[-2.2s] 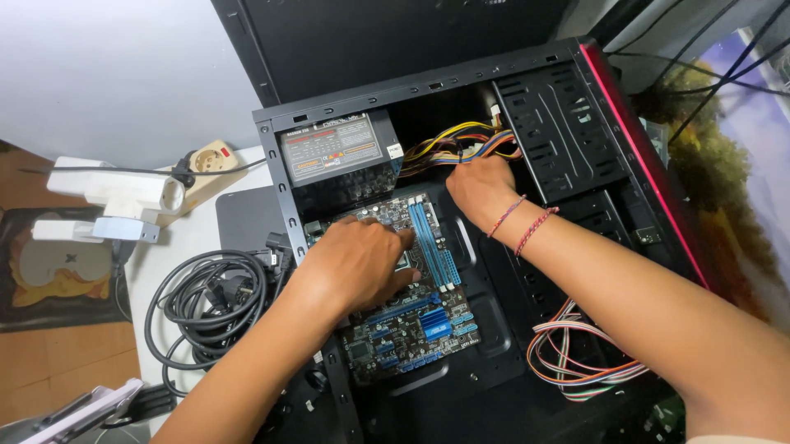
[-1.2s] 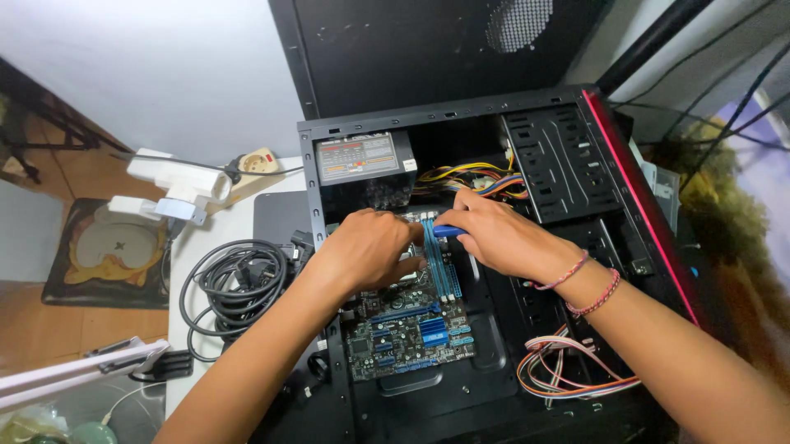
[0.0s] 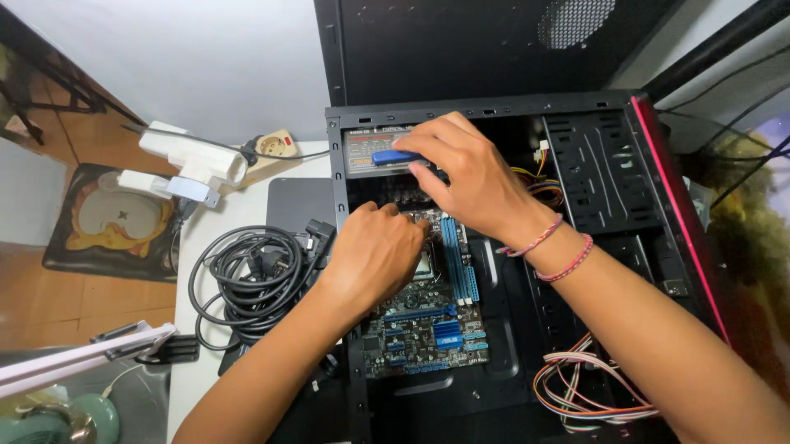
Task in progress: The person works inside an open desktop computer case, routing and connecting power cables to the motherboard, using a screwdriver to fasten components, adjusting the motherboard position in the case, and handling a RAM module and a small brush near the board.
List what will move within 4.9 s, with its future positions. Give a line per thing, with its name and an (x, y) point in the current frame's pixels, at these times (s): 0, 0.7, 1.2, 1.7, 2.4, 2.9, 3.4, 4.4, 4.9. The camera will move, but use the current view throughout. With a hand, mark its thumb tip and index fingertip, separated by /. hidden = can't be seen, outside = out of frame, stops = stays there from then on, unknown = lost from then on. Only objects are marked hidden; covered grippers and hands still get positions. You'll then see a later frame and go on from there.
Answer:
black and blue motherboard: (420, 292) (422, 291) (426, 289) (424, 290) (424, 290) (427, 289) (432, 296) (451, 305) (458, 305)
left hand: (412, 238)/(407, 241) (387, 306)/(389, 276) (376, 317)/(381, 289) (373, 314)/(369, 287) (377, 306)/(372, 285) (377, 306)/(376, 284) (382, 315)/(382, 299) (399, 310)/(395, 306) (412, 301)/(404, 302)
right hand: (415, 168)/(404, 145) (463, 265)/(482, 255) (463, 271)/(488, 267) (467, 276)/(485, 260) (469, 280)/(488, 257) (475, 286)/(492, 259) (479, 291)/(495, 252) (502, 298)/(528, 259) (511, 300)/(534, 260)

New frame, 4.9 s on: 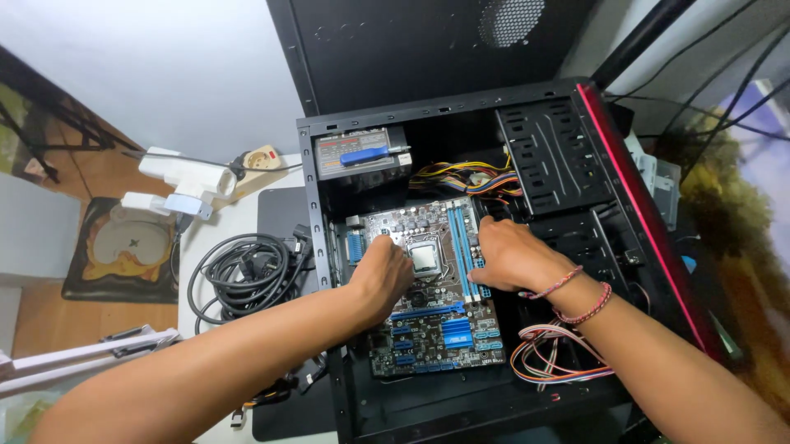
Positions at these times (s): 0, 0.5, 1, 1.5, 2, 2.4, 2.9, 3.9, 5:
black and blue motherboard: (426, 286) (435, 287) (460, 285) (488, 271) (516, 268) (537, 269) (570, 270) (580, 276) (589, 275)
left hand: (383, 286)/(375, 288) (383, 293)/(383, 287) (387, 306)/(393, 276) (410, 300)/(396, 269) (442, 291)/(430, 252) (464, 304)/(449, 241) (508, 300)/(485, 244) (533, 316)/(508, 250) (524, 308)/(503, 265)
right hand: (474, 277)/(494, 238) (487, 278)/(508, 244) (519, 291)/(544, 261) (545, 277)/(566, 248) (578, 266)/(593, 239) (591, 247)/(596, 228) (625, 236)/(629, 221) (644, 235)/(641, 223) (637, 221)/(637, 197)

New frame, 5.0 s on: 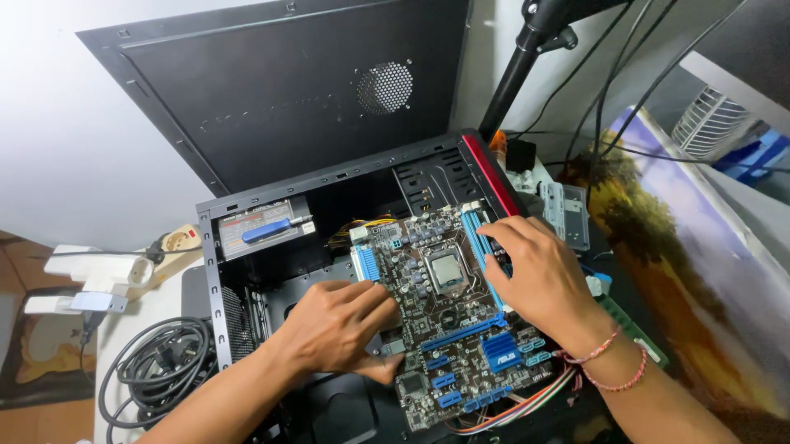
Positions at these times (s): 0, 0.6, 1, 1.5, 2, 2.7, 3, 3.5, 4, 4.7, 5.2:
right hand: (489, 254)/(484, 231) (490, 249)/(485, 224) (484, 257)/(478, 234) (503, 276)/(486, 240) (526, 309)/(500, 259) (523, 303)/(505, 265) (525, 304)/(505, 265) (528, 306)/(509, 267) (525, 304)/(508, 271) (522, 305)/(506, 272) (524, 303)/(505, 279)

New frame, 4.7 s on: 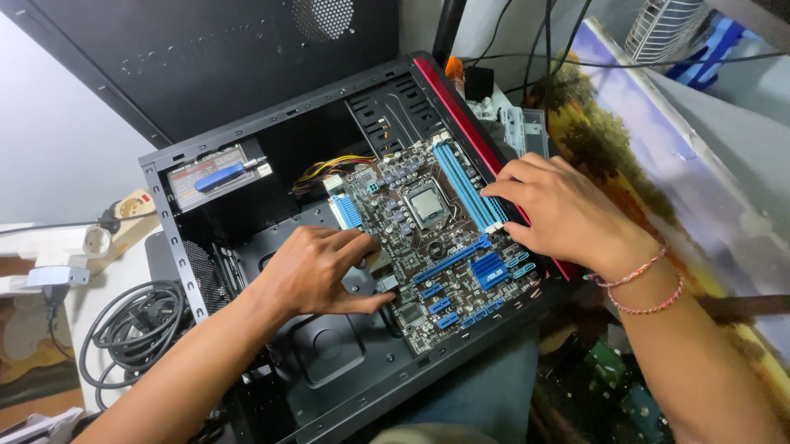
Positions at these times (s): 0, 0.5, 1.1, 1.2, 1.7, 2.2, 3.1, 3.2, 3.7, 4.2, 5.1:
yellow-handled brush: hidden hidden hidden hidden (559, 233) (559, 233) (560, 209) (558, 204) (524, 205) (533, 188) (503, 240)
small red brush with white bristles: hidden hidden hidden hidden hidden hidden (610, 186) (610, 186) (560, 190) (552, 202) (479, 322)
left hand: (387, 297)/(370, 251) (390, 298)/(370, 249) (405, 264)/(377, 237) (427, 236)/(407, 222) (587, 239)/(592, 211) (594, 227)/(593, 207) (602, 217)/(603, 200) (597, 219)/(595, 200) (586, 217)/(582, 200) (562, 222)/(559, 206) (411, 264)/(407, 230)
right hand: (507, 227)/(489, 196) (509, 224)/(489, 203) (520, 225)/(510, 208) (530, 224)/(525, 209) (625, 218)/(626, 213) (608, 219)/(608, 212) (571, 213)/(575, 212) (566, 208)/(574, 207) (533, 206)/(535, 201) (534, 197)/(543, 194) (484, 229)/(485, 204)

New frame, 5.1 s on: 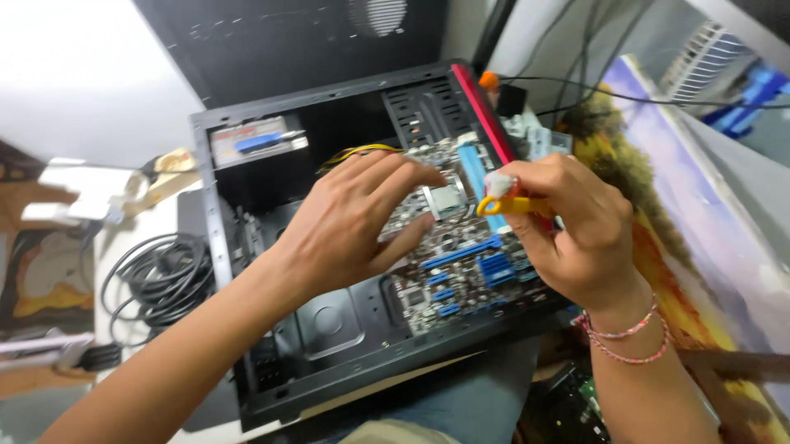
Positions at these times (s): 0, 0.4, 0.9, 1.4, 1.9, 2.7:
yellow-handled brush: (518, 206) (325, 239) (260, 244) (286, 295) (318, 238) (383, 123)
small red brush with white bristles: (499, 187) (158, 265) (145, 267) (101, 265) (147, 233) (128, 117)
left hand: (431, 215)/(433, 183) (312, 249)/(309, 215) (245, 267)/(255, 227) (240, 263)/(245, 240) (256, 246)/(256, 243) (267, 163)/(265, 141)
right hand: (502, 196)/(508, 169) (306, 243)/(297, 213) (282, 249)/(275, 236) (303, 295)/(311, 291) (309, 307)/(296, 293) (399, 123)/(395, 113)

